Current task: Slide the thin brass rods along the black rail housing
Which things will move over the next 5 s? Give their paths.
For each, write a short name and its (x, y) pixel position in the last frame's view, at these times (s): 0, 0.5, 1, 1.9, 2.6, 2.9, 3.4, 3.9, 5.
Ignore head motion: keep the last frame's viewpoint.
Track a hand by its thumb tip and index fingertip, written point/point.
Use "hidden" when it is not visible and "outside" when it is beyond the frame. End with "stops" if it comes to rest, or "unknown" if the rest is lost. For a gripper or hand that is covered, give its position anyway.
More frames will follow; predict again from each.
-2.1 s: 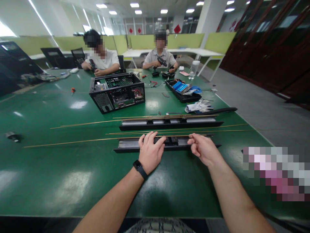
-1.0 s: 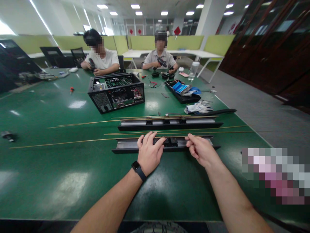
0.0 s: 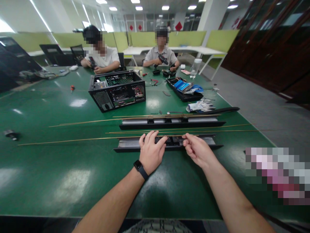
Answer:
thin brass rod: (114, 137) (116, 137) (116, 137) (117, 137) (120, 137) (121, 137) (121, 137) (123, 137) (128, 137)
right hand: (185, 133)/(184, 136) (191, 133)/(190, 136) (190, 133)/(189, 136) (190, 132)/(189, 135) (190, 132)/(189, 135) (192, 133)/(192, 135) (191, 132)/(190, 135) (190, 132)/(189, 136) (193, 132)/(192, 136)

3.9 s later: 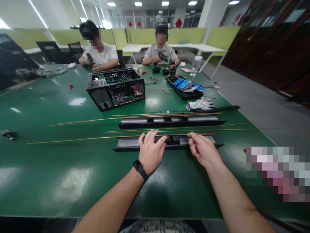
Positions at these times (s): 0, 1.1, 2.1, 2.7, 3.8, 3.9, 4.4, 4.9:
thin brass rod: (122, 137) (127, 137) (128, 136) (129, 137) (133, 137) (133, 137) (134, 137) (136, 136)

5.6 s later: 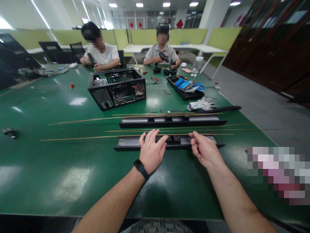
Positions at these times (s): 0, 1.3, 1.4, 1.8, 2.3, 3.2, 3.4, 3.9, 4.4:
thin brass rod: (138, 136) (140, 136) (140, 136) (142, 136) (143, 136) (145, 136) stops

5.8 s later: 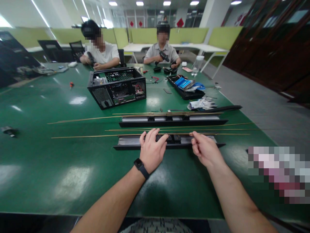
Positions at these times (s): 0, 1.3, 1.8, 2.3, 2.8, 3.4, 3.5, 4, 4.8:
thin brass rod: (151, 135) (154, 135) (155, 135) (156, 135) (157, 135) (158, 135) stops

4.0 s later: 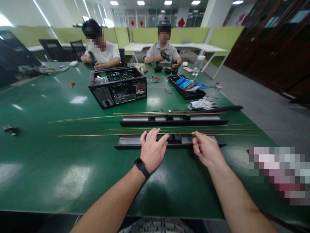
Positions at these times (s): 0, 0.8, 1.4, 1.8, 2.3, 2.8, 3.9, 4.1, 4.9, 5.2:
thin brass rod: (159, 135) (161, 135) (163, 134) (163, 134) (163, 134) (164, 134) (165, 134) stops

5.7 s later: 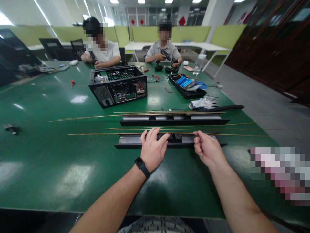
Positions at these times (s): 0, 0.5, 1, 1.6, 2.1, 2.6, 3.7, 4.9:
thin brass rod: (169, 133) (171, 133) (171, 133) (173, 134) (174, 133) (174, 133) (178, 133) (182, 133)

